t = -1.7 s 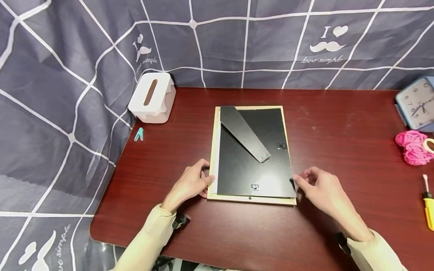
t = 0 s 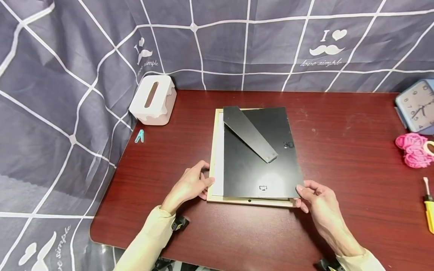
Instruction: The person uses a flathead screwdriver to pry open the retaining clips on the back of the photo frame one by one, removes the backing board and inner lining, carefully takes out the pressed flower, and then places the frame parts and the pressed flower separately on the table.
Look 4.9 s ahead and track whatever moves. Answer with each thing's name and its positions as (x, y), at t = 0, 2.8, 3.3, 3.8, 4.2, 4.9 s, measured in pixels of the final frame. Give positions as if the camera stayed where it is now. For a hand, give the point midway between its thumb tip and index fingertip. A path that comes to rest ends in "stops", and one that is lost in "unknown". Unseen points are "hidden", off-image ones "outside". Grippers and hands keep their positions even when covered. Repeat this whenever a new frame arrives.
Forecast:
black backing board with stand: (261, 152) hidden hidden (352, 134) stops

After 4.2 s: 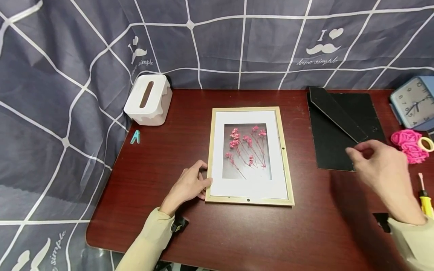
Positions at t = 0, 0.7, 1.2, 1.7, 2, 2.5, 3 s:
large branched pink dried flower sprig: (258, 143) (258, 143) (258, 143) (258, 143) (258, 143) (259, 142) (268, 143)
right hand: (356, 150) (270, 148) (263, 152) (264, 151) (263, 151) (266, 149) (274, 150)

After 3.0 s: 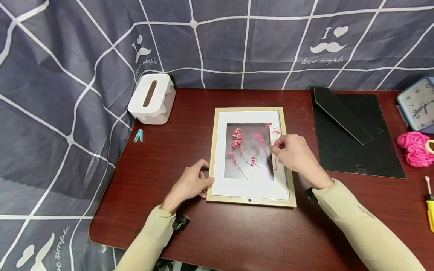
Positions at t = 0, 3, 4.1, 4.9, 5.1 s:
large branched pink dried flower sprig: (271, 143) hidden (400, 199) stops

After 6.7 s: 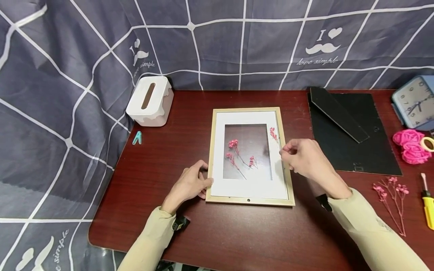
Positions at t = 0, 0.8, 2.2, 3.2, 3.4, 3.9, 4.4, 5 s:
pink dried flower sprig with elongated cluster: (277, 144) (333, 166) hidden (364, 186) stops
right hand: (285, 155) (337, 181) unknown

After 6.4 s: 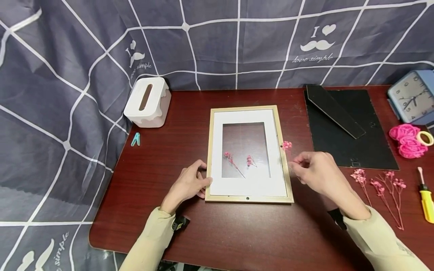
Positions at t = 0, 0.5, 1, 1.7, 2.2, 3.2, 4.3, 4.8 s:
pink dried flower sprig with round cluster: (289, 155) (324, 172) (344, 180) (346, 181) (345, 181) (345, 177) stops
right hand: (294, 166) (328, 185) (348, 191) (350, 192) (351, 192) (295, 172) (242, 169) (240, 168)

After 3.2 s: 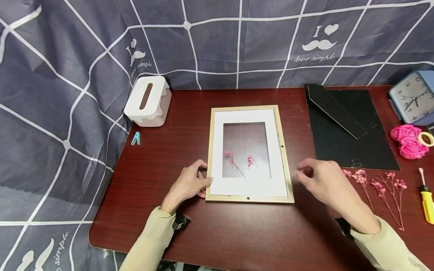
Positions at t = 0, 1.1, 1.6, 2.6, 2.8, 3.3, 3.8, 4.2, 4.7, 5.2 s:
small pink dried flower sprig: (232, 161) (232, 159) (231, 158) (242, 157) (250, 155) (287, 161) (325, 173) (331, 176) (331, 177) (330, 173)
right hand: (296, 172) (243, 169) (241, 168) (250, 167) (258, 166) (293, 173) (328, 187) (336, 190) (336, 189) (332, 180)

